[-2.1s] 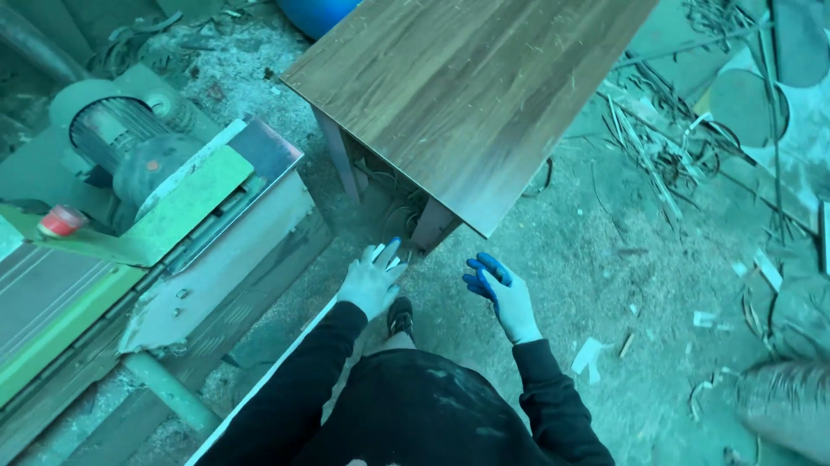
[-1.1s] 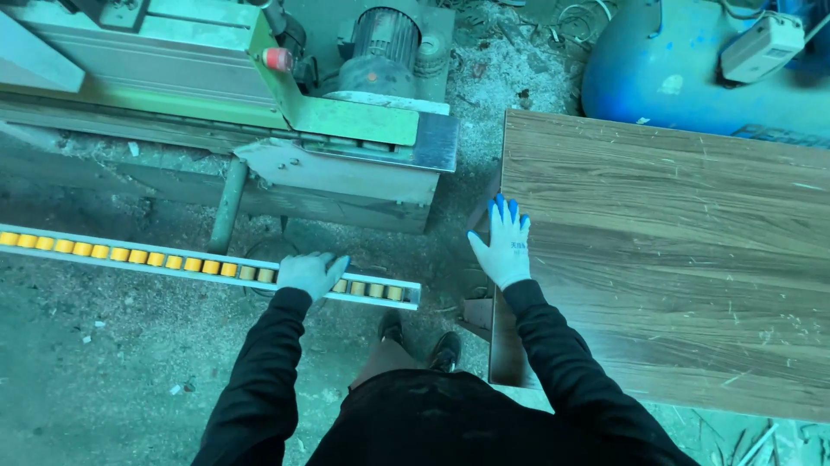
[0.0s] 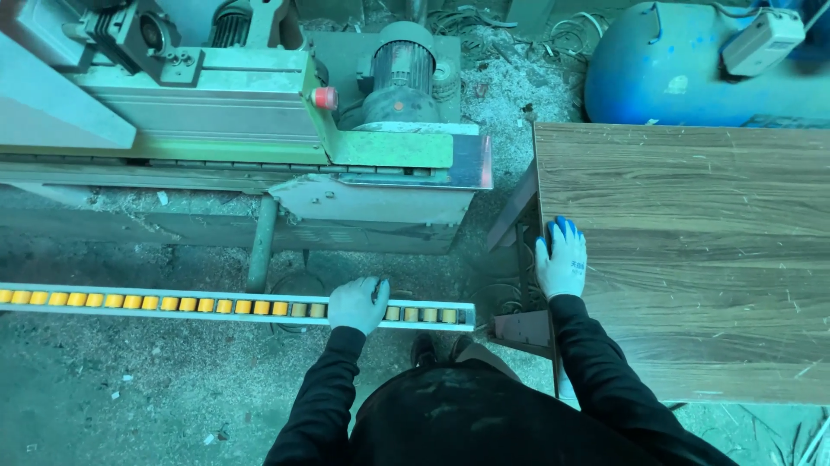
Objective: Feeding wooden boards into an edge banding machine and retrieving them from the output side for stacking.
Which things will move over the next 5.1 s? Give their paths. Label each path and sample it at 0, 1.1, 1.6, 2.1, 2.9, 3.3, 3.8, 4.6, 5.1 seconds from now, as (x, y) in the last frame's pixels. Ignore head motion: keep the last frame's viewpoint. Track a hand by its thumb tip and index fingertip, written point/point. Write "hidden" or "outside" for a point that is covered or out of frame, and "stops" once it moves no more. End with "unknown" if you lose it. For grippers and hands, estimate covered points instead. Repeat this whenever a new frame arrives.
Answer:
dark gray narrow board with white label: hidden hidden hidden hidden hidden (380, 129) (416, 134) (575, 179) (172, 405)
left hand: (390, 285)/(378, 285) (382, 282)/(375, 289) (383, 282)/(376, 291) (384, 282)/(375, 293) (384, 284)/(377, 292) (385, 283)/(377, 291) (386, 286)/(379, 297) (386, 283)/(377, 288) (262, 412)/(248, 381)
right hand: (538, 238)/(551, 221) (544, 240)/(552, 223) (544, 240)/(552, 223) (543, 240)/(552, 222) (544, 242)/(554, 223) (544, 242)/(554, 223) (478, 188)/(495, 145) (592, 253)/(621, 230) (337, 444)/(343, 362)

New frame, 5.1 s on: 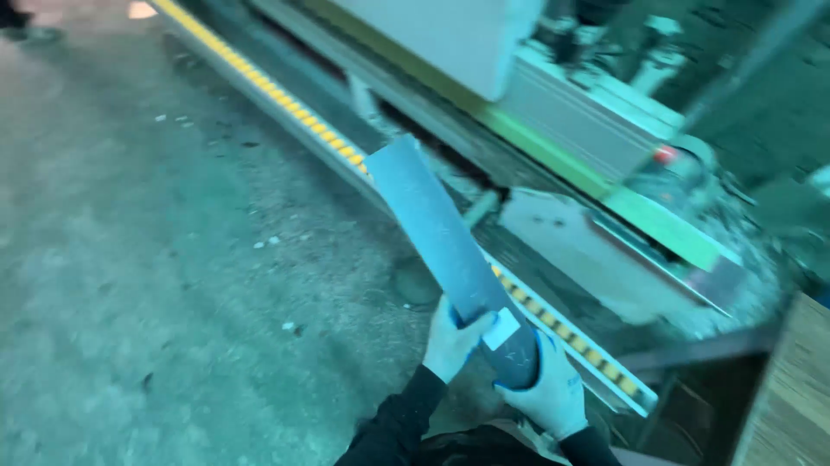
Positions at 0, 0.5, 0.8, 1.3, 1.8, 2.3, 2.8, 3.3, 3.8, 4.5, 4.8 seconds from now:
dark gray narrow board with white label: (454, 259) (83, 404) outside outside outside outside outside outside outside hidden hidden
left hand: (481, 312)/(469, 287) outside outside outside outside outside outside outside outside outside unknown
right hand: (492, 383)/(528, 332) (248, 381)/(225, 324) (41, 355)/(27, 313) outside outside outside outside outside outside outside outside

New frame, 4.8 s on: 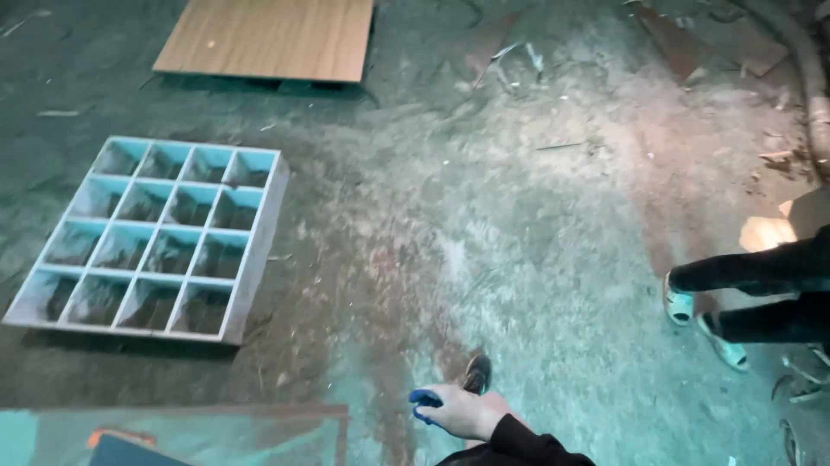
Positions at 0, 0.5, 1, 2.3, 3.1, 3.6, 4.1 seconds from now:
dark gray narrow board with white label: (337, 373) (544, 116) outside outside outside outside outside
right hand: (414, 404)/(409, 396) (592, 106)/(569, 105) outside outside outside outside outside

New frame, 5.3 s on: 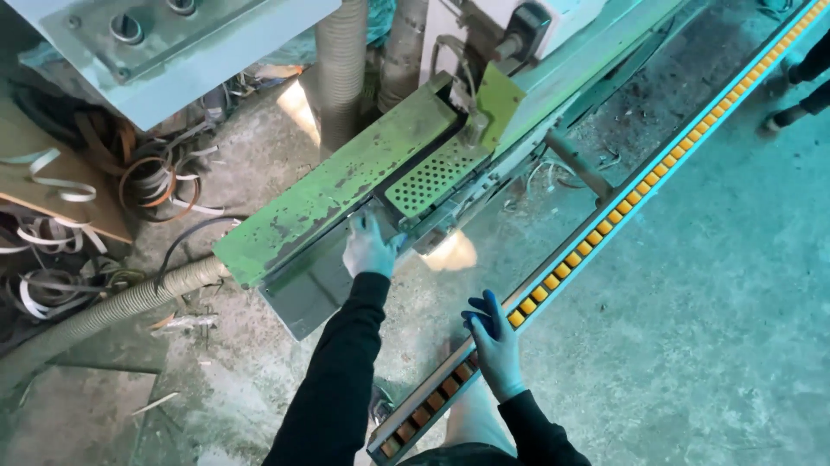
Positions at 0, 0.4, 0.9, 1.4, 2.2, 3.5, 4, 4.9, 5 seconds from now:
left hand: (399, 232)/(367, 215) (495, 350)/(462, 314) (513, 337)/(479, 310) (488, 318)/(467, 309) (562, 241)/(553, 247) outside unknown
right hand: (474, 316)/(487, 289) (528, 299)/(539, 266) (576, 265)/(572, 236) (607, 253)/(594, 230) (701, 122)/(702, 95) unknown

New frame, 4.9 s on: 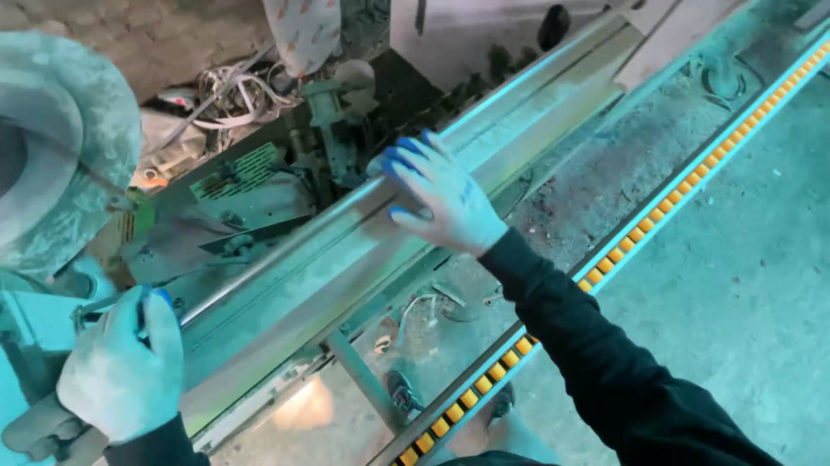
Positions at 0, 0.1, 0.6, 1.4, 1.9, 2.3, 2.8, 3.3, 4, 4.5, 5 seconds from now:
left hand: (144, 290)/(143, 296) (215, 308)/(179, 291) (529, 367)/(498, 330) (672, 220)/(658, 184) (743, 144)/(754, 113) (801, 79)/(809, 54) outside outside outside outside outside
right hand: (386, 212)/(384, 163) (431, 238)/(429, 195) (676, 326)/(675, 300) outside outside outside outside outside outside outside outside

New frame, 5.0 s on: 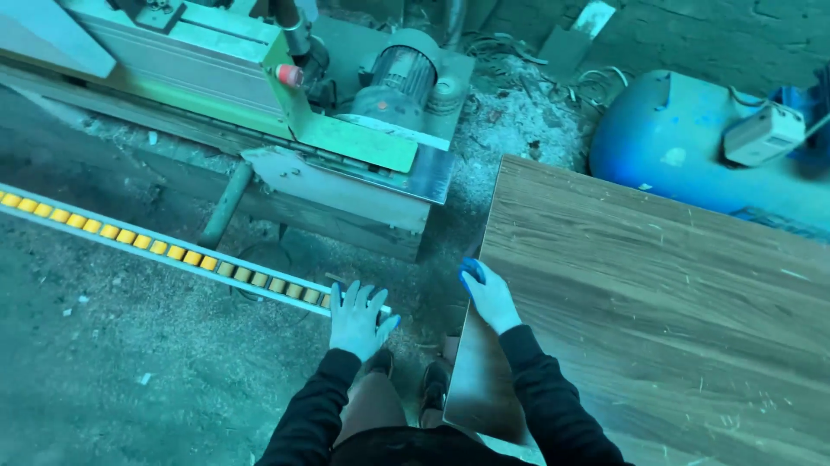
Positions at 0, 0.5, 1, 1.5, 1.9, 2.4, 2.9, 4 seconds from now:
dark gray narrow board with white label: hidden hidden (376, 125) (421, 157) (501, 230) (420, 325) outside outside
left hand: (393, 319)/(384, 290) (399, 320)/(387, 294) (400, 322)/(392, 295) (400, 323)/(393, 296) (423, 303)/(404, 279) (371, 303)/(368, 290) outside outside
right hand: (460, 271)/(463, 257) (459, 236)/(459, 228) (418, 179)/(433, 129) (494, 213)/(502, 168) (554, 329)/(576, 294) (493, 421)/(520, 382) outside outside

